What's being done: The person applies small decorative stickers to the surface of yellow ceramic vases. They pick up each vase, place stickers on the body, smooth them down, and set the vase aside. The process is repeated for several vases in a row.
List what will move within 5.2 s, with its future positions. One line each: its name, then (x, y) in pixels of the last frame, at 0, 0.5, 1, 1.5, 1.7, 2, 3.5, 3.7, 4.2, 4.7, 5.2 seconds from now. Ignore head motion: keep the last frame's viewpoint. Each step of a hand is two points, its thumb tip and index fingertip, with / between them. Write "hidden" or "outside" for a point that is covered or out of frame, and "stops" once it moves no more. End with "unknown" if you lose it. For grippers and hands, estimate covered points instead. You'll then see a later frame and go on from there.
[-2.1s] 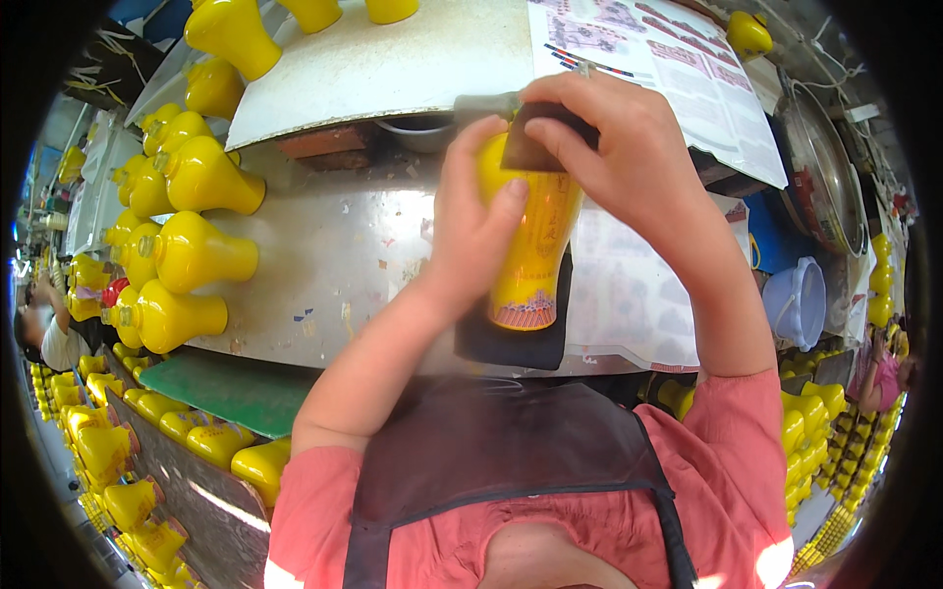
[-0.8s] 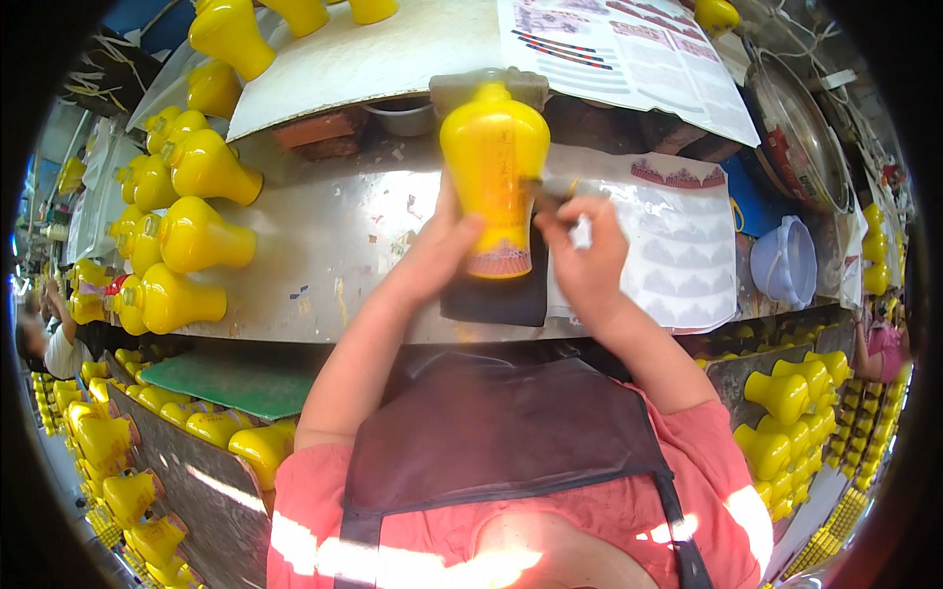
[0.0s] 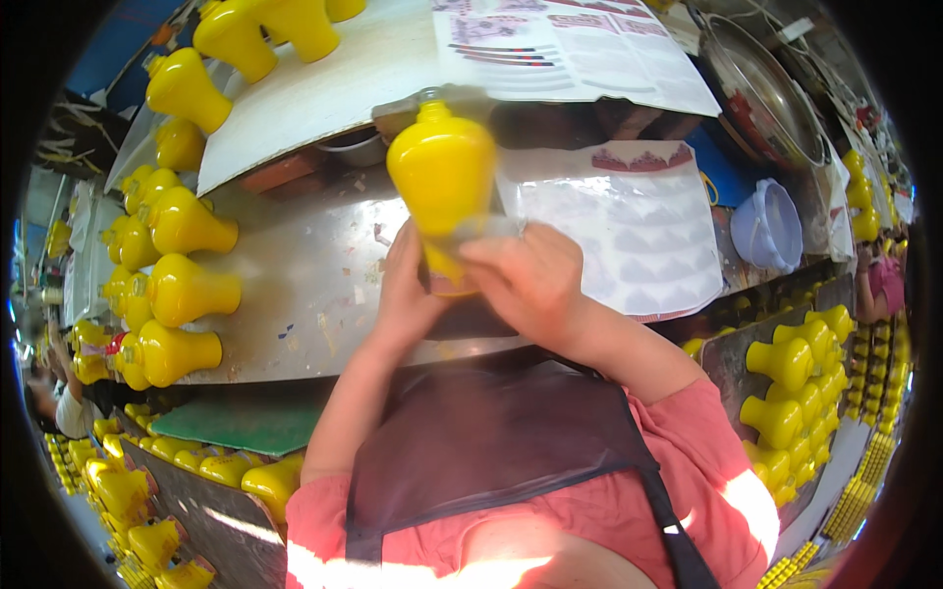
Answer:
brown flat scraper: (474, 258) (511, 258) (577, 253) (566, 214) (605, 149) (594, 89) (525, 64) (527, 68) (519, 59) (541, 104) (622, 249)
purple lotus flower sticker: hidden hidden hidden (486, 26) (486, 26) (486, 26) (484, 25) (484, 27) (472, 23) (453, 43) (515, 244)
left hand: (474, 281)/(436, 212) (463, 281)/(404, 201) (440, 189)/(388, 146) (449, 204)/(407, 158) (458, 222)/(392, 167) (455, 227)/(411, 172) (452, 233)/(411, 178) (452, 233)/(411, 180) (442, 221)/(394, 175) (446, 71)/(421, 52) (497, 199)/(518, 149)
right hand: (471, 268)/(469, 261) (506, 201)/(491, 201) (550, 191)/(549, 162) (534, 145)/(527, 132) (583, 90)/(580, 74) (572, 44)/(573, 27) (512, 30)/(518, 33) (511, 31)/(516, 32) (512, 23)/(510, 22) (494, 43)/(483, 30) (528, 158)/(518, 176)

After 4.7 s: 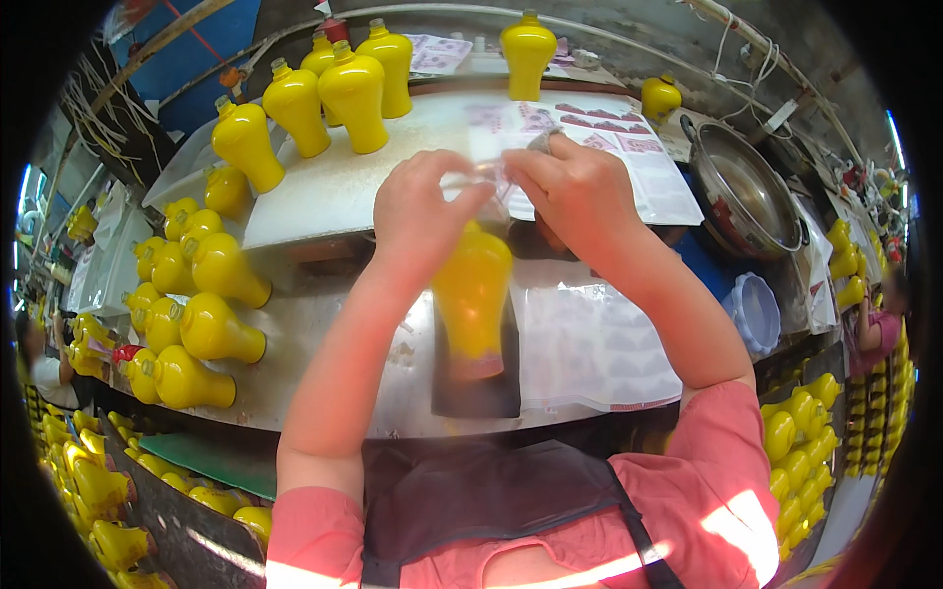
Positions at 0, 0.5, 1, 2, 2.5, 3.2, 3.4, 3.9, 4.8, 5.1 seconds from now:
brown flat scraper: (551, 228) (604, 343) (588, 355) (535, 279) (546, 313) (527, 365) (529, 368) (532, 364) (526, 365) (523, 343)
purple lotus flower sticker: (494, 180) (527, 335) (516, 346) (469, 292) (467, 292) (471, 294) (471, 294) (477, 298) (471, 298) (467, 297)
left hand: (480, 193)/(462, 172) (514, 303)/(532, 266) (441, 280)/(416, 247) (471, 316)/(421, 270) (470, 312)/(420, 254) (467, 312)/(427, 244) (464, 315)/(425, 245) (450, 314)/(426, 251) (459, 328)/(424, 265) (478, 314)/(437, 249)
right hand: (521, 175)/(513, 164) (539, 275)/(529, 286) (549, 295)/(539, 287) (487, 223)/(492, 219) (507, 245)/(506, 232) (492, 320)/(513, 244) (492, 325)/(513, 246) (499, 307)/(518, 247) (497, 307)/(512, 242) (483, 281)/(497, 232)

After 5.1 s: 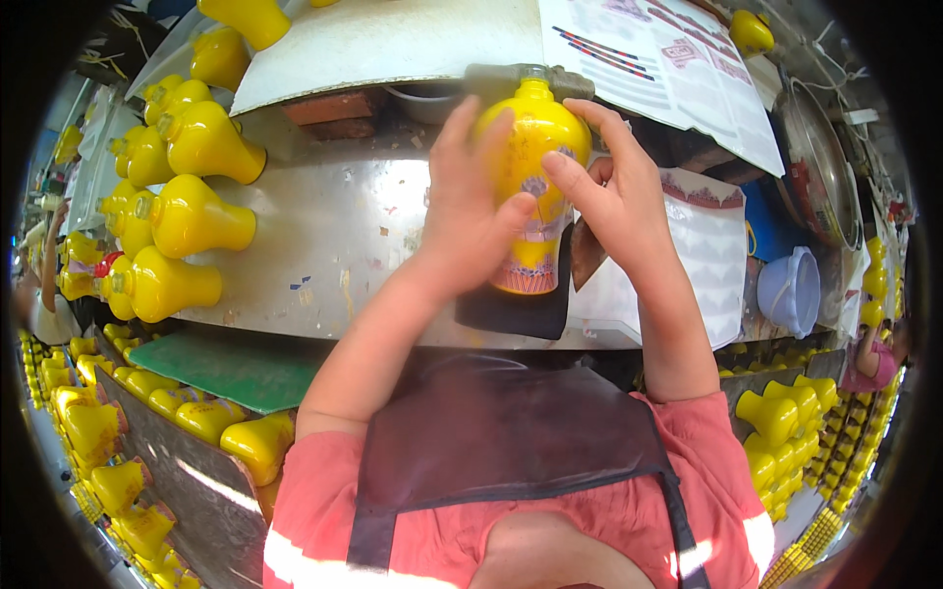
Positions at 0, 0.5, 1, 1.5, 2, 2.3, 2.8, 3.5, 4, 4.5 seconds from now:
brown flat scraper: (586, 253) (581, 246) (598, 239) (580, 291) (580, 292) (582, 292) (604, 187) (608, 185) (573, 288) (586, 269)
left hand: (535, 206)/(492, 114) (551, 204)/(496, 114) (550, 203)/(482, 110) (518, 217)/(517, 134) (526, 222)/(532, 142) (528, 221)/(533, 143) (528, 220)/(530, 141) (504, 197)/(474, 120) (525, 211)/(462, 127) (524, 207)/(462, 126)
right hand: (551, 165)/(573, 108) (546, 158)/(567, 112) (563, 157)/(557, 101) (551, 213)/(588, 141) (547, 221)/(589, 140) (549, 221)/(590, 141) (612, 165)/(602, 138) (608, 187)/(617, 159) (550, 208)/(571, 163) (564, 188)/(580, 136)

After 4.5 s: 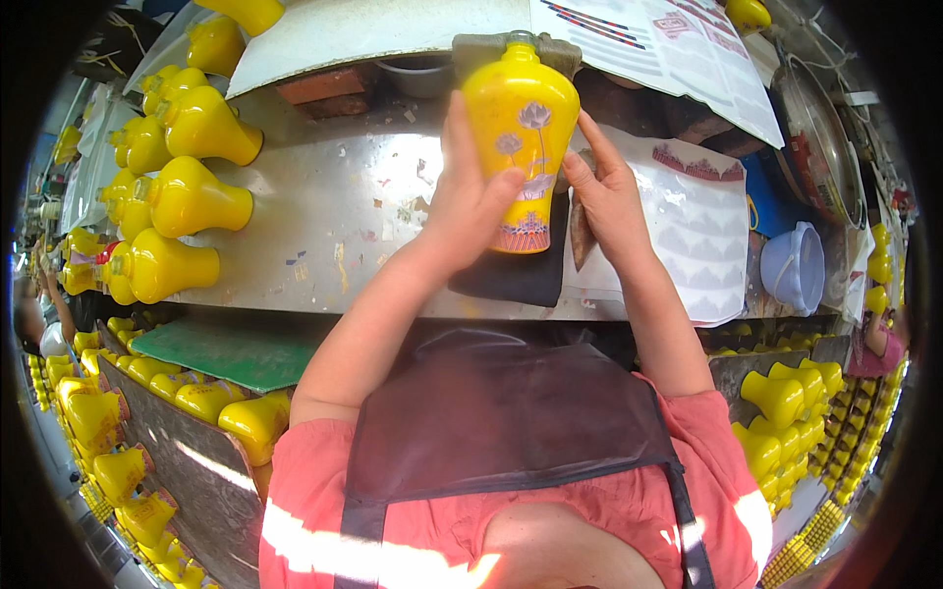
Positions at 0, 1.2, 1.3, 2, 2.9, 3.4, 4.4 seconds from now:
brown flat scraper: (582, 236) (570, 214) (570, 214) (595, 241) (579, 257) (578, 251) (579, 198)
purple lotus flower sticker: (520, 143) (536, 150) (536, 148) (536, 155) (530, 153) (531, 150) (535, 144)
left hand: (517, 173)/(452, 97) (517, 93)/(501, 64) (515, 91)/(503, 67) (491, 141)/(465, 83) (524, 187)/(448, 103) (533, 166)/(519, 86) (551, 168)/(491, 69)
right hand: (556, 153)/(573, 104) (531, 138)/(563, 78) (532, 138)/(563, 78) (552, 168)/(578, 107) (538, 182)/(581, 110) (534, 179)/(584, 99) (551, 144)/(535, 91)

